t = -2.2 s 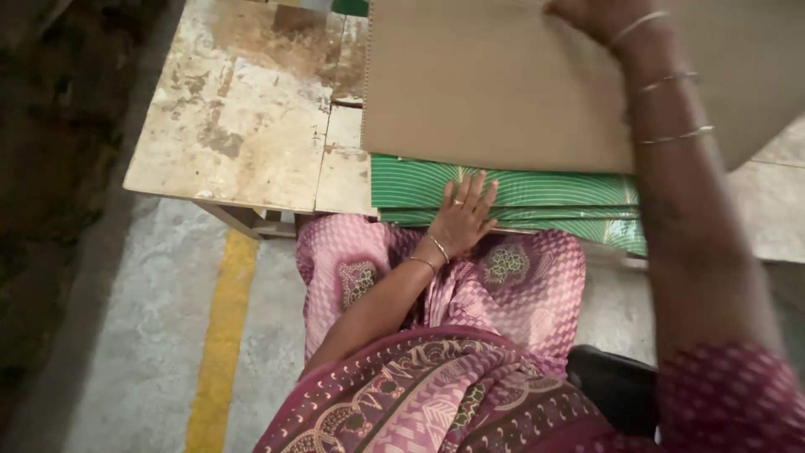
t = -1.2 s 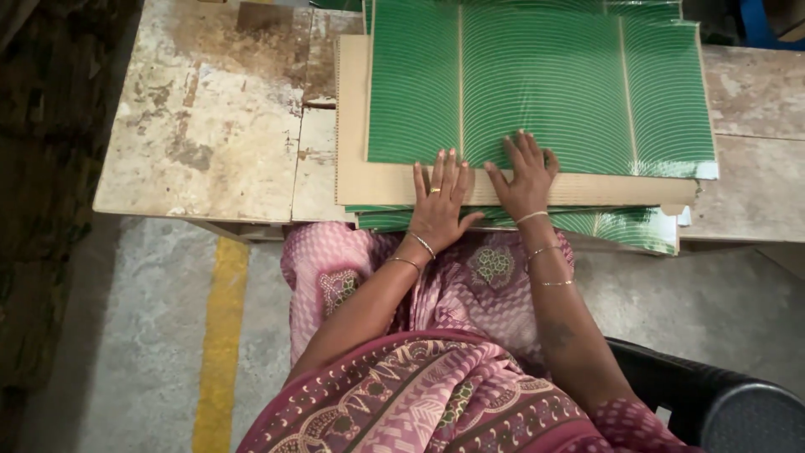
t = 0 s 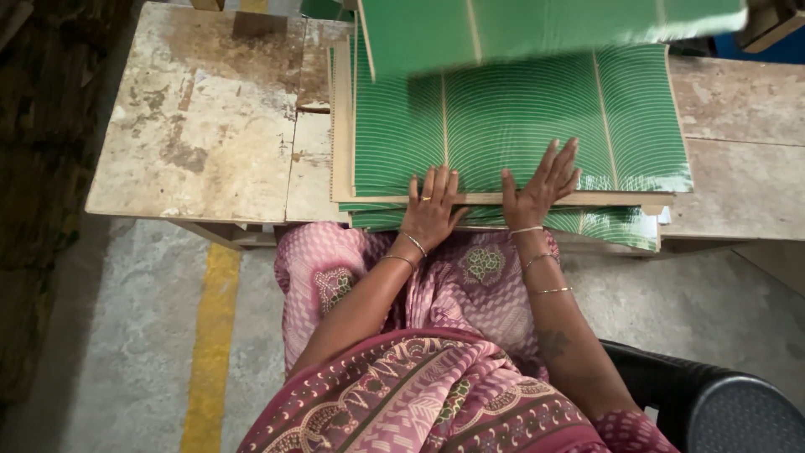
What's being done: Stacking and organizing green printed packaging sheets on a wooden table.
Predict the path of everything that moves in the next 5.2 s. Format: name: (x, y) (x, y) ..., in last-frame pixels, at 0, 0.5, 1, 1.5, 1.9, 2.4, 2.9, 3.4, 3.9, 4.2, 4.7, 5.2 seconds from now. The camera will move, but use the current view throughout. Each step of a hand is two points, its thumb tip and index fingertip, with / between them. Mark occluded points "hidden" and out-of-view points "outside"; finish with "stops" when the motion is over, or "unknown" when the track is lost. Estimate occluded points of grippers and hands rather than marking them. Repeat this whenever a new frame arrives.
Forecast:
stack of green printed sheets with cardboard: (506, 132) (506, 132) (506, 132) (536, 136) (558, 188) (635, 179) (687, 214) (710, 203) stops
stack of green printed sheets: hidden hidden hidden hidden hidden outside (527, 110) (505, 128) (486, 138) (484, 138) (462, 152) (481, 142)
left hand: (467, 209)/(452, 171) (466, 211)/(454, 167) (467, 211)/(452, 168) (329, 140)/(299, 148) (318, 116)/(344, 129) (424, 127)/(422, 135) (472, 158)/(475, 156) (429, 174)/(433, 171) (412, 179)/(417, 173) (415, 181)/(425, 180) (418, 189)/(424, 190) (435, 204)/(433, 192)
right hand: (507, 164)/(558, 140) (492, 172)/(507, 147) (501, 164)/(552, 138) (491, 179)/(515, 155) (505, 192)/(558, 167) (549, 202)/(584, 182) (674, 223)/(704, 211) (548, 195)/(601, 164) (460, 157)/(481, 119) (451, 158)/(476, 121) (466, 149)/(494, 116) (446, 180)/(468, 155)

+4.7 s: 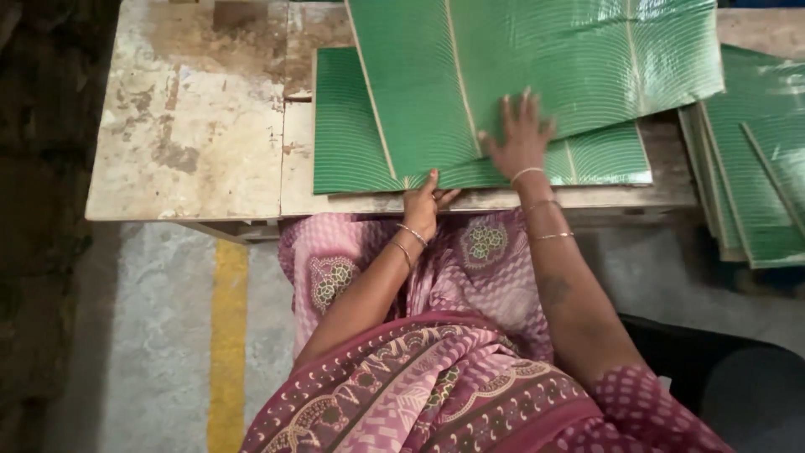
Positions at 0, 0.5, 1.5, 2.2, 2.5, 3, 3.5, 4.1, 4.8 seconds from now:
stack of green printed sheets: (478, 132) (500, 119) (507, 116) (518, 129) (513, 139) (504, 107) (495, 107) (503, 112) (503, 112)
left hand: (434, 174)/(440, 174) (454, 188)/(450, 175) (448, 179)/(465, 193) (360, 131)/(335, 133) (361, 135)/(335, 143) (464, 218)/(453, 161) (420, 193)/(406, 175) (440, 196)/(419, 162) (436, 201)/(422, 155)
right hand: (482, 129)/(511, 90) (463, 162)/(485, 134) (487, 188)/(492, 170) (492, 166)/(517, 135) (485, 145)/(512, 123) (494, 158)/(518, 137) (498, 168)/(519, 159) (479, 179)/(491, 143) (484, 174)/(492, 140)

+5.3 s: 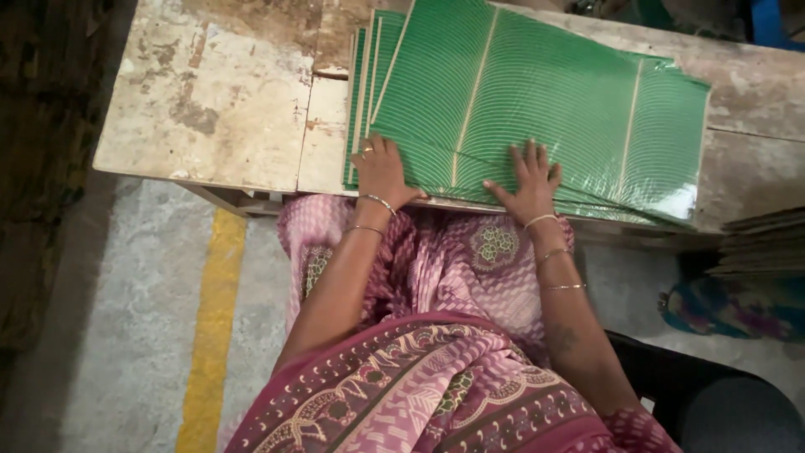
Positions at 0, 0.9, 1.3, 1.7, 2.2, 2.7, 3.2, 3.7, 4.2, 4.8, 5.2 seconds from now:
left hand: (422, 195)/(387, 136) (446, 207)/(438, 139) (457, 195)/(438, 143) (465, 208)/(466, 154) (467, 198)/(457, 155) (473, 199)/(464, 150) (472, 192)/(450, 153) (469, 193)/(453, 152) (466, 198)/(463, 156) (462, 203)/(455, 163) (462, 197)/(453, 155)
right hand: (484, 185)/(514, 143) (502, 169)/(524, 139) (496, 171)/(524, 134) (510, 161)/(542, 130) (493, 185)/(503, 156) (514, 163)/(536, 136) (506, 155)/(534, 117) (504, 171)/(516, 139) (536, 154)/(592, 131) (492, 191)/(509, 166) (506, 164)/(543, 133)

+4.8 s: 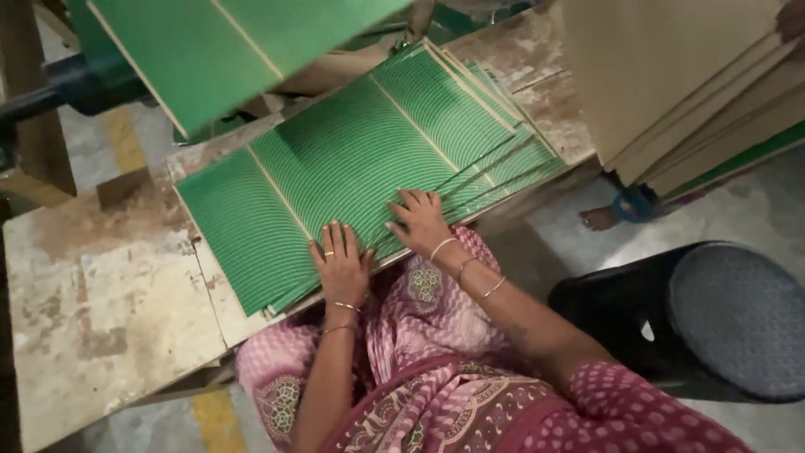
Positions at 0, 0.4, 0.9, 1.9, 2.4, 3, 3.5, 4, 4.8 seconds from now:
right hand: (387, 227)/(390, 199) (385, 199)/(396, 160) (369, 219)/(365, 183) (371, 217)/(371, 181) (381, 193)/(388, 157) (387, 181)/(408, 143) (387, 215)/(390, 183) (390, 190)/(402, 157) (374, 191)/(397, 149)

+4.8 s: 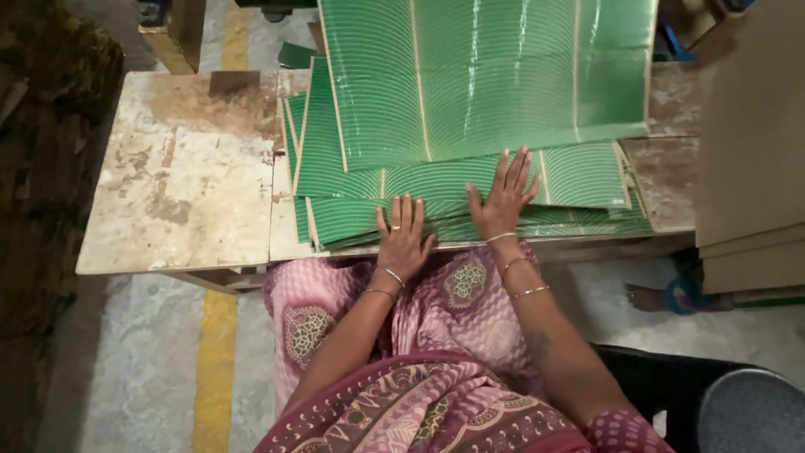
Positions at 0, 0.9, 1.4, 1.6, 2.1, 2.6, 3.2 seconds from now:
left hand: (435, 236)/(418, 198) (436, 224)/(416, 184) (434, 221)/(404, 186) (436, 217)/(408, 188) (447, 209)/(412, 175) (451, 206)/(427, 160) (456, 199)/(434, 180)
right hand: (467, 181)/(508, 150) (470, 184)/(500, 151) (481, 189)/(493, 176) (483, 182)/(516, 151) (500, 174)/(510, 152) (499, 170)/(520, 140) (497, 169)/(522, 143)

